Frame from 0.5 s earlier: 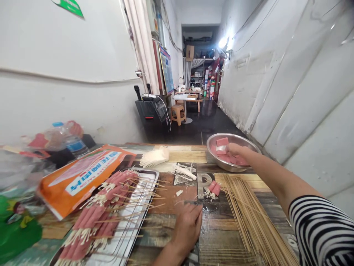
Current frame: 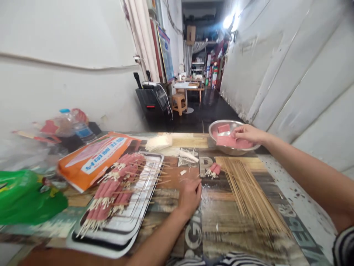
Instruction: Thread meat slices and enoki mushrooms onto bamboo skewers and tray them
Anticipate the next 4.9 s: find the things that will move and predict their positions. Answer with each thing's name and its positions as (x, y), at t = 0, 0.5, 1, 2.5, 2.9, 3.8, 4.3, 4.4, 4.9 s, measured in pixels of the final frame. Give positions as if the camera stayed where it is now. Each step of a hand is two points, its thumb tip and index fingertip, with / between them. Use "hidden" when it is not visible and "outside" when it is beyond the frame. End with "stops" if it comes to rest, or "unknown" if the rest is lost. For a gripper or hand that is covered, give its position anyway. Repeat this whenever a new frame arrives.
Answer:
pink meat slice: (241, 142) (213, 197) stops
small bunch of enoki mushrooms: (188, 155) (188, 155) (186, 154) (195, 150) (204, 128) (205, 153) (214, 153) (216, 154) (212, 139)
left hand: (200, 182)/(205, 179) (196, 181)/(200, 177) (195, 175)/(198, 172) (192, 153)/(192, 156) (193, 154)/(194, 155) (210, 155)/(211, 161) (213, 156)/(215, 150) (214, 156)/(217, 154) (195, 168)/(198, 168)

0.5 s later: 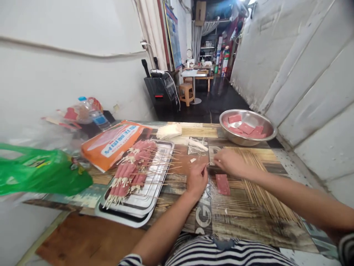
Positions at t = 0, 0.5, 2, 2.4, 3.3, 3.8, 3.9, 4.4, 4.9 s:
small bunch of enoki mushrooms: (197, 144) (195, 144) (204, 140) (216, 118) (217, 142) (226, 142) (228, 143) (225, 128) (229, 128)
left hand: (205, 169)/(209, 165) (205, 164)/(207, 161) (201, 143)/(201, 146) (202, 144)/(204, 145) (221, 144)/(222, 150) (225, 145)/(227, 139) (226, 145)/(229, 143) (204, 157)/(206, 158) (208, 141)/(207, 136)

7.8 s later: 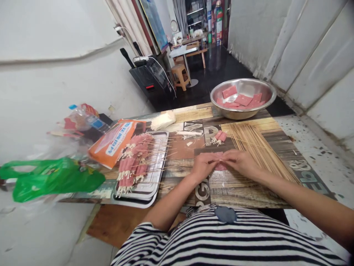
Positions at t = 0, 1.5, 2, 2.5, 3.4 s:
pink meat slice: (221, 164) (220, 157) (218, 156) stops

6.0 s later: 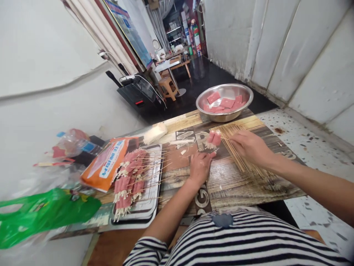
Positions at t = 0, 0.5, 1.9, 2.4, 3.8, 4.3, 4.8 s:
pink meat roll with enoki: (217, 140) (231, 171) (224, 170) (217, 161) (211, 151) stops
pink meat roll with enoki: (211, 137) (225, 168) (220, 166) (213, 157) (207, 149) stops
pink meat slice: (211, 155) (212, 155) (212, 155) (210, 154) (203, 148) stops
bamboo skewer: (225, 138) (235, 171) (230, 172) (223, 164) (221, 152) stops
bamboo skewer: hidden hidden hidden hidden (239, 154) (235, 160) (231, 166)
left hand: (211, 158)/(211, 159) (213, 155)/(211, 160) (213, 155)/(212, 160) (215, 156)/(212, 162) (210, 156)/(204, 151) (208, 156)/(207, 152) (209, 157)/(207, 153)
right hand: (232, 144)/(229, 145) (248, 179)/(248, 186) (240, 180)/(237, 182) (231, 169)/(229, 172) (245, 156)/(243, 154) unknown

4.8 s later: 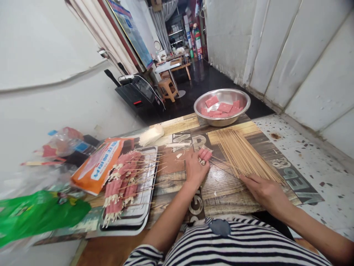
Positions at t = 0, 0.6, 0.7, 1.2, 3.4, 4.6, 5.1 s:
pink meat roll with enoki: (207, 156) (208, 156) (208, 156) (208, 156) (139, 158) (129, 161) (129, 161)
pink meat roll with enoki: (204, 154) (204, 154) (204, 154) (204, 154) (140, 156) (132, 157) (132, 157)
pink meat slice: (201, 151) (201, 152) (201, 152) (201, 153) (141, 153) (134, 154) (134, 154)
small bunch of enoki mushrooms: (200, 159) (199, 159) (199, 159) (199, 160) (119, 174) hidden hidden
bamboo skewer: (218, 160) (219, 160) (218, 160) (219, 161) (143, 163) (145, 161) hidden
bamboo skewer: (227, 171) (225, 170) (225, 170) (223, 170) (143, 167) (145, 165) hidden
left hand: (204, 161)/(203, 157) (207, 157)/(205, 155) (206, 159)/(204, 154) (206, 159)/(204, 156) (189, 181)/(190, 180) (181, 185)/(187, 180) unknown
right hand: (248, 184)/(238, 177) (245, 181)/(238, 177) (244, 180)/(238, 178) (240, 180)/(234, 176) (143, 165)/(155, 167) (189, 128)/(191, 127) unknown

